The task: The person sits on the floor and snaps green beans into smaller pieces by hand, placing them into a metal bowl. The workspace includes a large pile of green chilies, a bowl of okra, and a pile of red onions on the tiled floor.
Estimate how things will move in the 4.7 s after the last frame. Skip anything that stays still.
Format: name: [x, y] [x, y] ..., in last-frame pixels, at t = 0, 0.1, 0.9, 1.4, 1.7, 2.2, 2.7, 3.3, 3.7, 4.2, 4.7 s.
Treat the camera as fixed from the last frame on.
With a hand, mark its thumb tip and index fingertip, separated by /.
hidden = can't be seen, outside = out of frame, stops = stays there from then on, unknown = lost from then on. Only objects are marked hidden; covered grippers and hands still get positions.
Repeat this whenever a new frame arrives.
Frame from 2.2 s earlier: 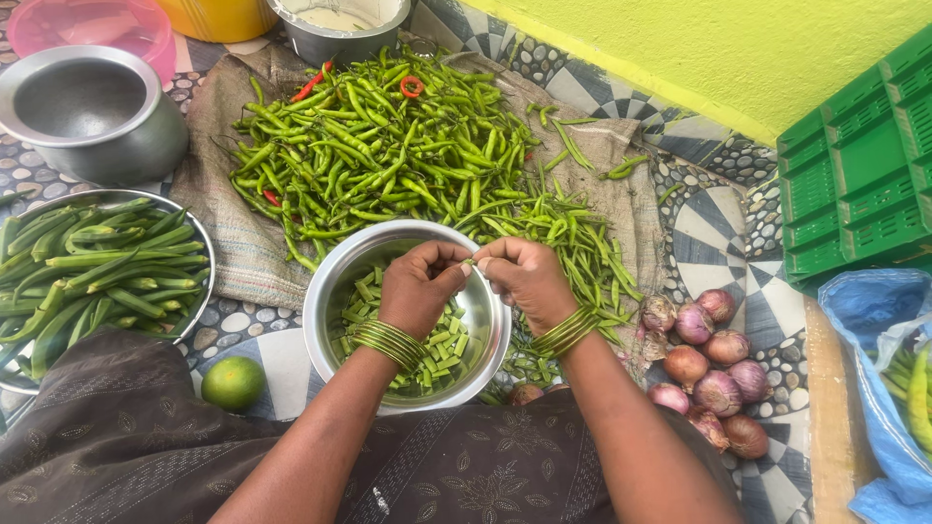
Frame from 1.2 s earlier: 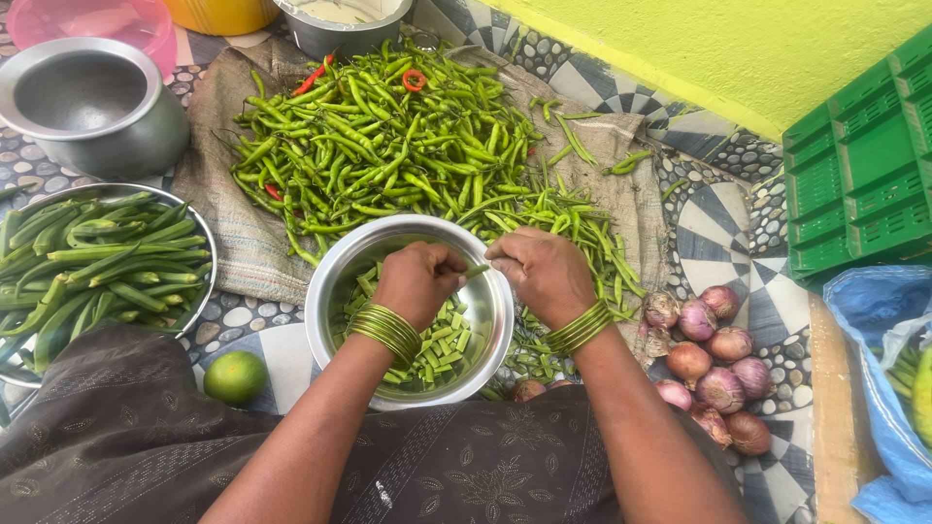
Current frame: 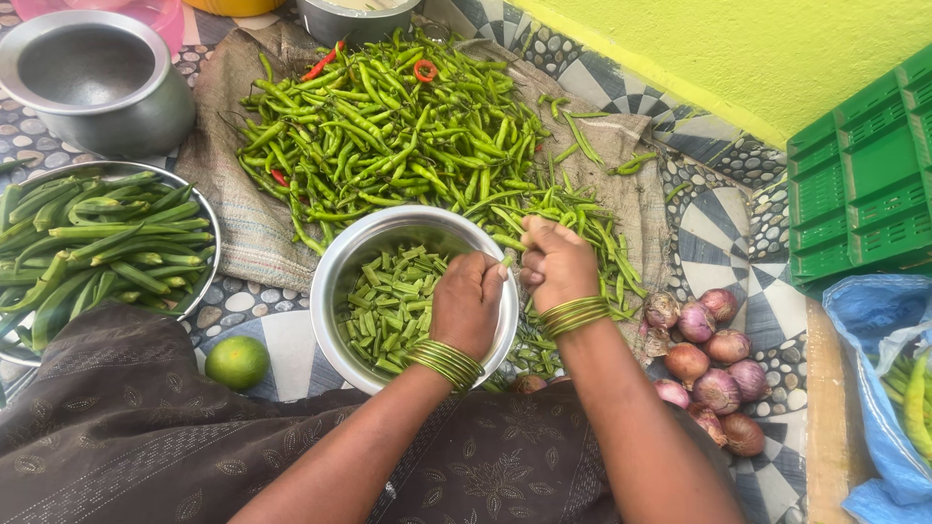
green bean: [508, 262] [498, 256] [490, 249] [496, 252] [475, 249] [441, 212] [484, 262] [486, 237] [459, 238] [480, 253] [488, 242]
left hand: [499, 265]/[491, 274] [489, 260]/[486, 269] [477, 257]/[477, 248] [487, 258]/[487, 252] [474, 232]/[475, 223] [435, 203]/[438, 200] [476, 274]/[472, 262] [481, 250]/[483, 249] [457, 239]/[459, 233] [475, 247]/[473, 248] [475, 245]/[478, 241]
right hand: [539, 222]/[530, 223] [552, 223]/[545, 228] [498, 252]/[495, 252] [509, 257]/[511, 253] [472, 285]/[479, 287] [523, 308]/[518, 302] [489, 263]/[492, 253] [499, 241]/[490, 235] [489, 252]/[484, 262] [479, 260]/[484, 255] [506, 235]/[498, 239]

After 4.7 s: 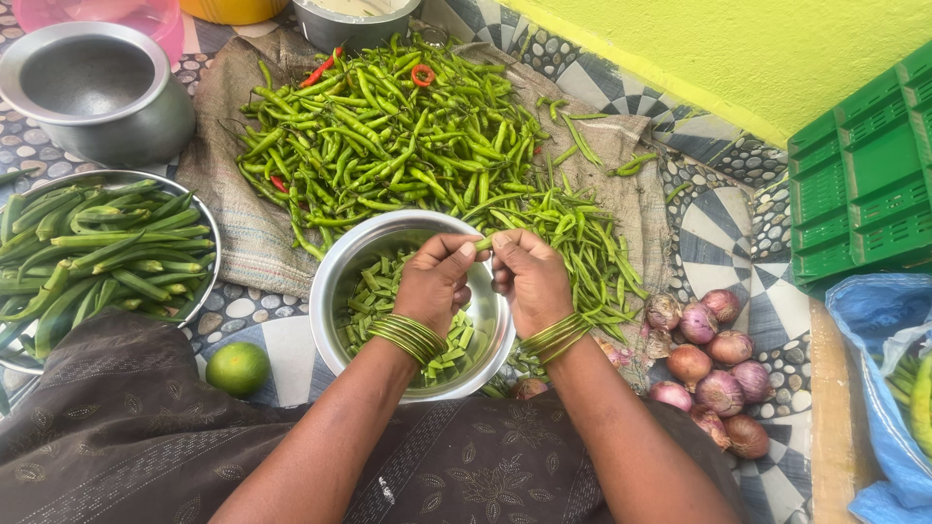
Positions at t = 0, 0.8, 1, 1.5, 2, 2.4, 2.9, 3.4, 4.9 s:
green bean: [484, 245] [490, 260] [486, 264] hidden hidden hidden hidden hidden hidden
green bean: hidden hidden hidden hidden hidden hidden [502, 260] [457, 279] [469, 266]
left hand: [470, 248]/[474, 244] [483, 264]/[481, 260] [484, 265]/[477, 260] [447, 245]/[444, 254] [539, 383]/[553, 358] [561, 417]/[560, 400] [497, 294]/[498, 238] [443, 286]/[442, 285] [458, 278]/[459, 282]
right hand: [501, 238]/[494, 242] [491, 242]/[487, 240] [487, 252]/[477, 250] [499, 281]/[493, 278] [518, 273]/[516, 258] [568, 277]/[583, 274] [509, 273]/[510, 259] [466, 285]/[471, 277] [477, 263]/[464, 264]

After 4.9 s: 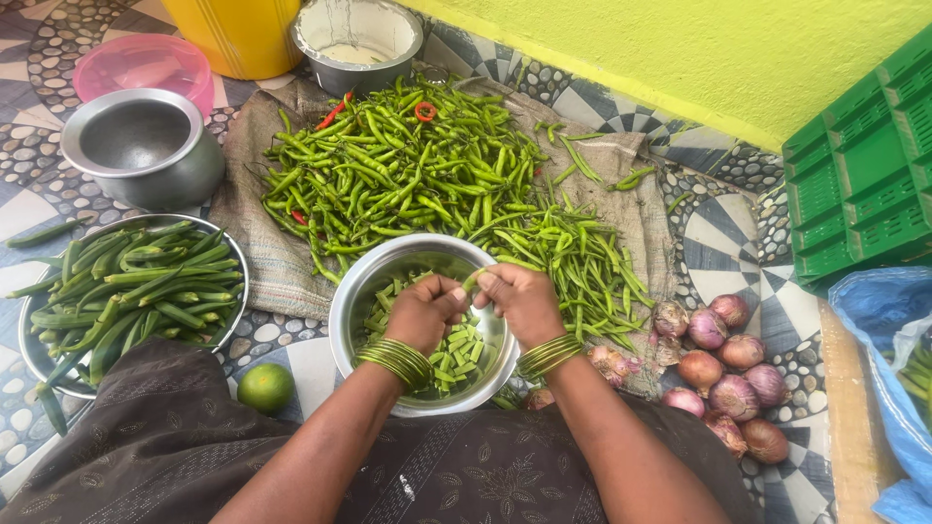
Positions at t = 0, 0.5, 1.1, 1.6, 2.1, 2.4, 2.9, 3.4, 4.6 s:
green bean: [473, 279] [450, 287] [434, 262] [460, 285] [463, 274] [460, 288] [465, 267] [465, 279] [440, 268]
left hand: [464, 291]/[465, 296] [449, 292]/[449, 289] [432, 267]/[434, 262] [456, 285]/[459, 281] [452, 285]/[454, 267] [452, 301]/[446, 295] [450, 272]/[454, 272] [453, 283]/[453, 270] [429, 262]/[432, 251]
right hand: [480, 276]/[469, 278] [524, 269]/[519, 259] [480, 311]/[481, 315] [469, 281]/[469, 285] [501, 287]/[502, 257] [470, 299]/[468, 288] [477, 270]/[471, 277] [509, 266]/[505, 264] [558, 293]/[566, 298]

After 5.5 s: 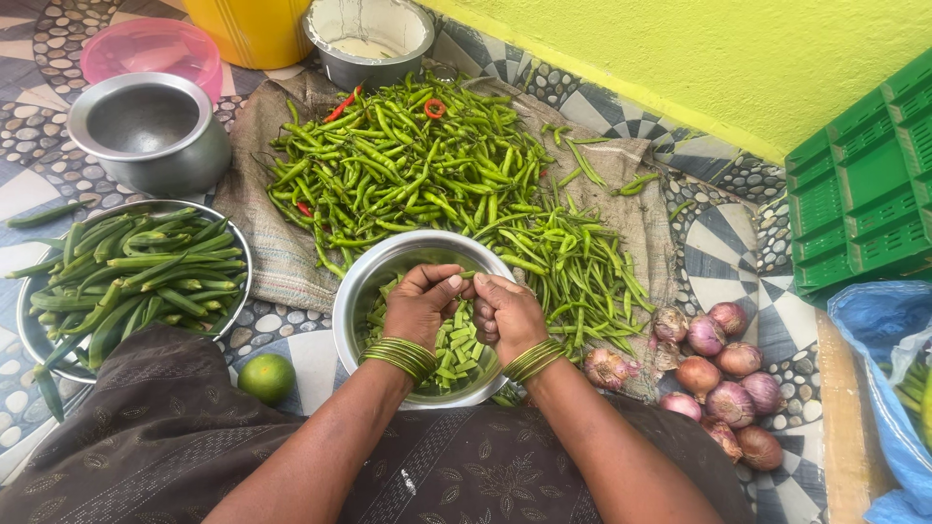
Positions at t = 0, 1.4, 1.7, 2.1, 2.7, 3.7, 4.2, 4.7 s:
green bean: [467, 275] [463, 297] [458, 292] [546, 276] [560, 279] hidden hidden hidden
left hand: [457, 279]/[455, 271] [452, 295]/[453, 301] [450, 292]/[453, 292] [467, 334]/[471, 344] [519, 407]/[512, 408] [469, 292]/[461, 299] [445, 282]/[426, 264] [440, 279]/[427, 269]
right hand: [481, 277]/[471, 294] [466, 308]/[459, 291] [464, 300]/[461, 288] [545, 248]/[542, 254] [568, 246]/[560, 259] [539, 293]/[539, 289] [537, 281]/[533, 255] [583, 260]/[606, 231]

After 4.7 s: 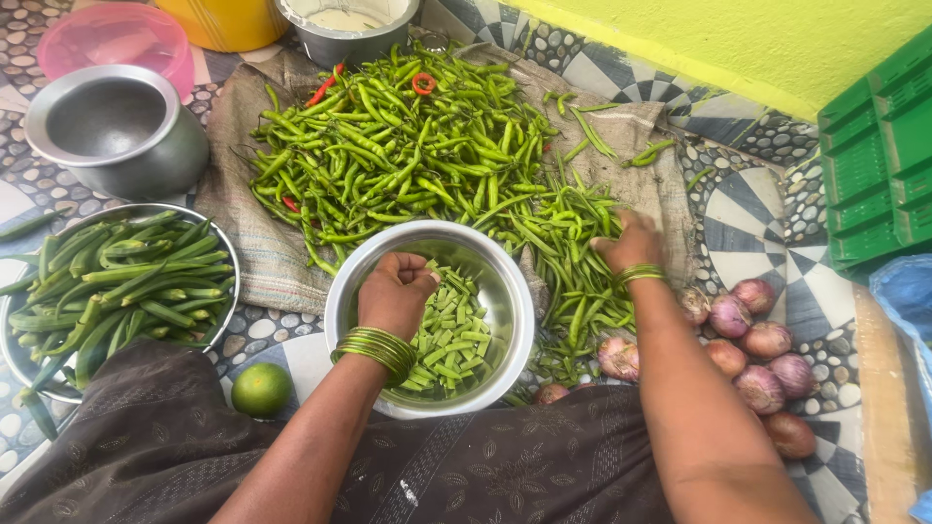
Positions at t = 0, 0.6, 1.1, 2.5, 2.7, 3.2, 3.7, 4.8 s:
green bean: hidden hidden [502, 278] [437, 260] [461, 283] [460, 291] [462, 279] [429, 296]
left hand: [435, 275]/[420, 265] [429, 279]/[418, 272] [495, 298]/[485, 265] [410, 239]/[401, 217] [438, 278]/[437, 237] [469, 298]/[461, 283] [455, 273]/[458, 273] [413, 252]/[408, 247]
right hand: [593, 242]/[617, 208] [546, 233]/[547, 225] [533, 249]/[537, 257] [475, 299]/[470, 295] [474, 301]/[474, 297] [474, 291]/[479, 282] [467, 283]/[472, 286] [440, 317]/[446, 309]

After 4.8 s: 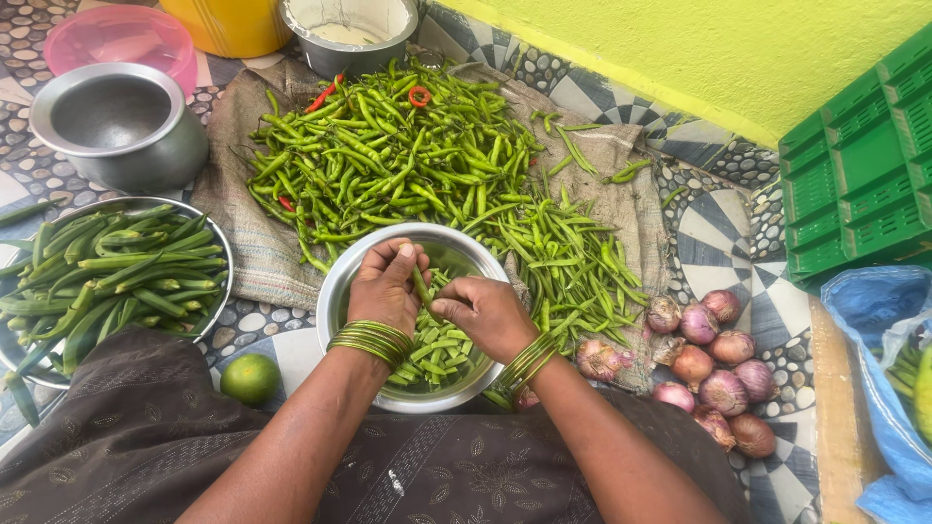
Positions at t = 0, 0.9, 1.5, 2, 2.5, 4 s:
green bean: [422, 290] [439, 268] [451, 281] [448, 279] [460, 289] [445, 260]
left hand: [408, 248]/[404, 244] [410, 260]/[403, 264] [447, 283]/[447, 282] [442, 286]/[438, 275] [453, 298]/[447, 291] [443, 272]/[446, 255]
right hand: [433, 308]/[439, 302] [499, 268]/[488, 262] [462, 286]/[471, 289] [528, 278]/[525, 272] [471, 302]/[472, 294] [536, 277]/[537, 258]

